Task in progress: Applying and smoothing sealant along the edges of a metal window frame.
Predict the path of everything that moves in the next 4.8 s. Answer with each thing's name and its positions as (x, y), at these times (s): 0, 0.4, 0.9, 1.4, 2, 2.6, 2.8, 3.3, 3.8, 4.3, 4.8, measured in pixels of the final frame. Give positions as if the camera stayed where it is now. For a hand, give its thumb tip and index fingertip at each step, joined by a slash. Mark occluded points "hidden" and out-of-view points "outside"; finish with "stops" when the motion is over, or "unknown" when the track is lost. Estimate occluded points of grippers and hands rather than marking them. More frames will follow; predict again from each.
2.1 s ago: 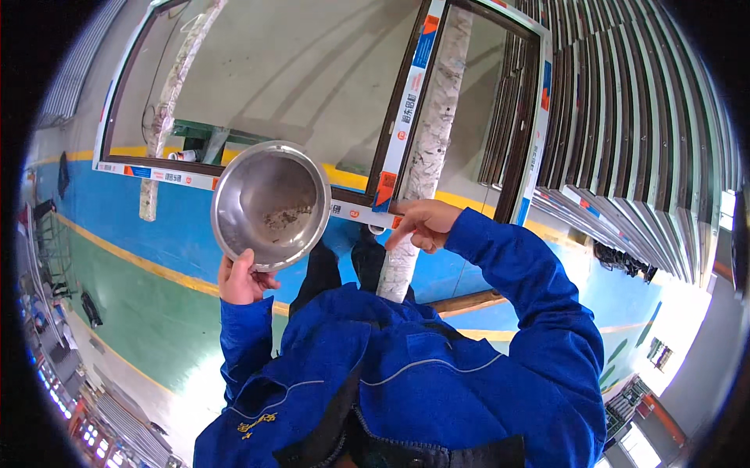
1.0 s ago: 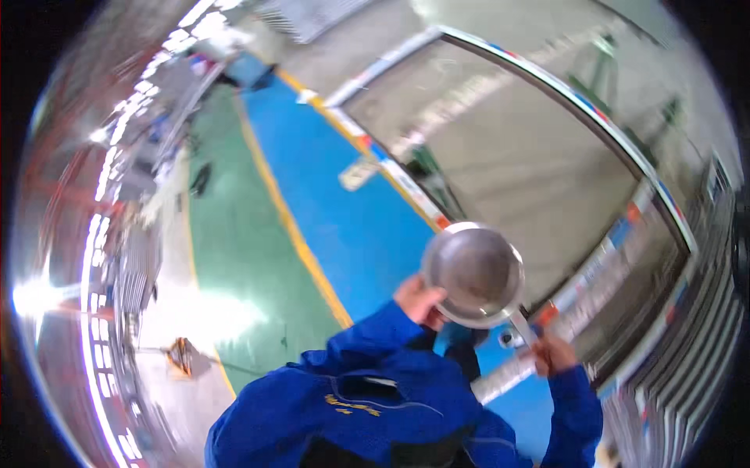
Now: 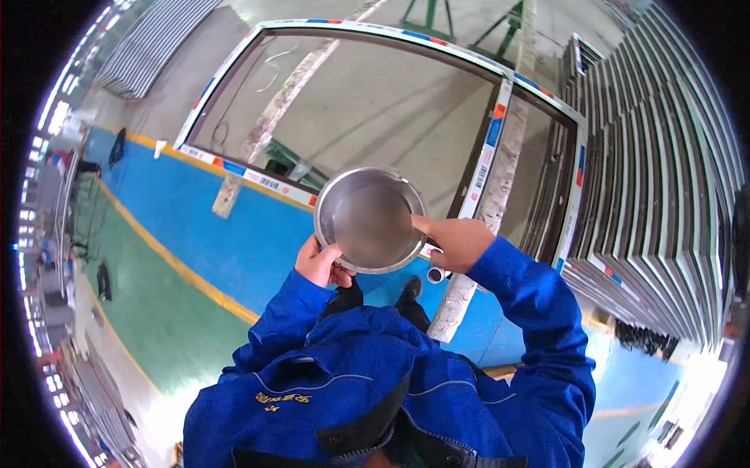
stainless steel bowl: (371, 220) (375, 209) (368, 156) (366, 124) (369, 111) (359, 116) (363, 116) (361, 117) (362, 124) (354, 126) (360, 126)
left hand: (338, 244)/(343, 240) (339, 222)/(347, 214) (328, 167)/(335, 166) (329, 134)/(334, 132) (335, 118)/(341, 124) (328, 125)/(332, 130) (330, 125)/(335, 131) (332, 127)/(337, 132) (330, 134)/(333, 137) (322, 137)/(325, 141) (327, 135)/(332, 140)
right hand: (440, 251)/(413, 215) (433, 246)/(412, 217) (479, 174)/(481, 134) (503, 116)/(509, 100) (499, 97)/(495, 84) (501, 95)/(492, 84) (506, 99)/(500, 89) (497, 99)/(490, 89) (498, 102)/(491, 89) (499, 107)/(499, 96) (498, 107)/(498, 103)

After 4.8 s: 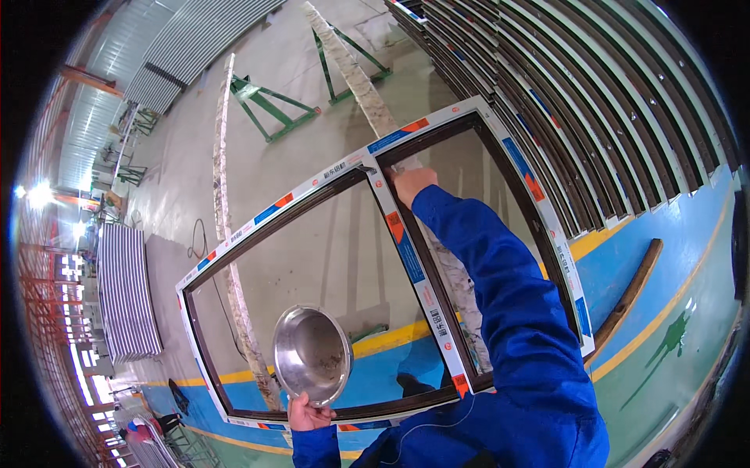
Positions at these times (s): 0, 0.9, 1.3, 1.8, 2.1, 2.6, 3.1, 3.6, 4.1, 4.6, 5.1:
stainless steel bowl: (313, 357) (311, 359) (324, 356) (362, 370) (372, 366) (373, 355) (373, 361) (369, 363) (367, 365) stops
left hand: (300, 395)/(307, 388) (301, 395)/(307, 384) (314, 387)/(318, 377) (346, 394)/(346, 377) (352, 390)/(354, 374) (353, 382)/(355, 365) (354, 387)/(357, 373) (352, 388)/(355, 376) stops
right hand: (395, 180)/(392, 172) (408, 193)/(397, 167) (385, 365)/(348, 350) (444, 390)/(407, 360) (582, 356)/(565, 327) (604, 342)/(588, 323) (605, 335)/(593, 320) (602, 342)/(590, 320) (604, 338)/(590, 319) (602, 330)/(592, 315) (600, 331)/(590, 319)

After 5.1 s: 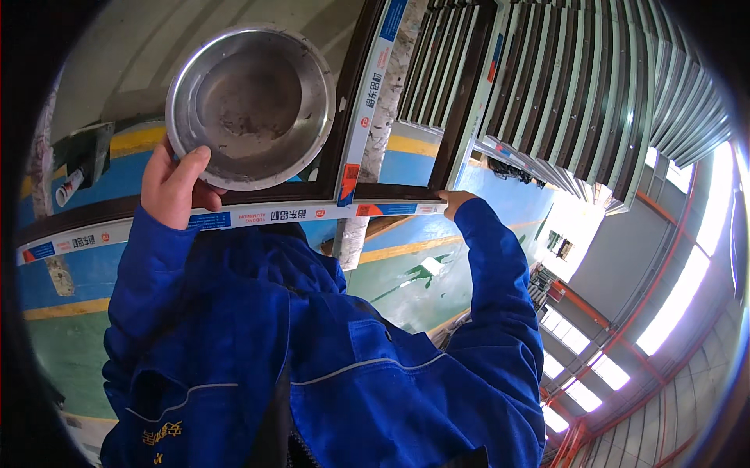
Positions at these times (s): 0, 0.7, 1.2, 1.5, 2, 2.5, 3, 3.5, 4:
stainless steel bowl: (251, 108) (246, 110) (254, 110) (272, 90) (247, 65) (250, 55) (251, 62) (246, 67) (243, 72)
left hand: (202, 146)/(203, 128) (198, 155)/(197, 136) (202, 156)/(203, 129) (205, 134)/(212, 109) (198, 109)/(196, 90) (204, 92)/(199, 77) (206, 104)/(201, 87) (204, 107)/(198, 90) (198, 118)/(194, 99)
right hand: (447, 208)/(436, 194) (421, 172)/(406, 133) (348, 131)/(307, 100) (435, 93)/(442, 43) (448, 22)/(479, 17) (451, 12)/(482, 12) (446, 9)/(484, 12) (451, 8)/(487, 11) (443, 7)/(478, 9)

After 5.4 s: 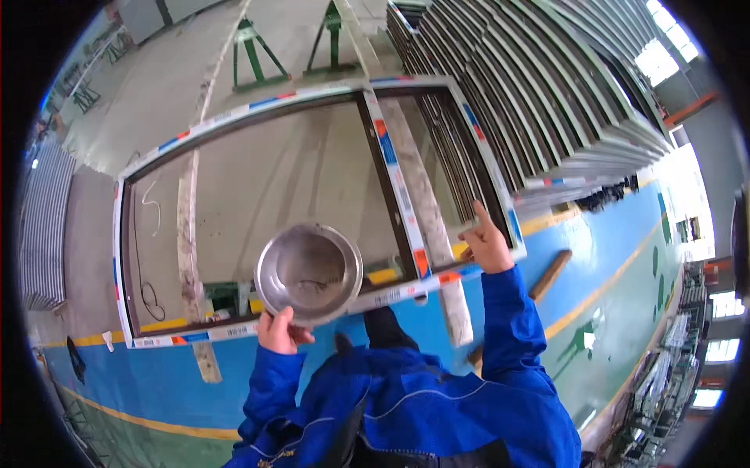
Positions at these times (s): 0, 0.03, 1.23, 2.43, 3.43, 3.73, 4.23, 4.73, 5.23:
stainless steel bowl: (309, 274) (308, 282) (341, 370) (313, 338) (289, 300) (279, 327) stops
left hand: (284, 308)/(286, 297) (283, 315)/(285, 305) (332, 405)/(332, 397) (308, 406)/(294, 403) (343, 416)/(329, 415) (340, 410)/(324, 410) (350, 437)/(335, 442) outside (302, 463)/outside
right hand: (468, 231)/(474, 201) (470, 246)/(478, 216) (443, 352)/(446, 337) (337, 341)/(337, 340) (312, 303)/(313, 307) (296, 307)/(297, 309) (252, 353)/(251, 355) (199, 393)/(202, 393) (160, 380)/(163, 379)

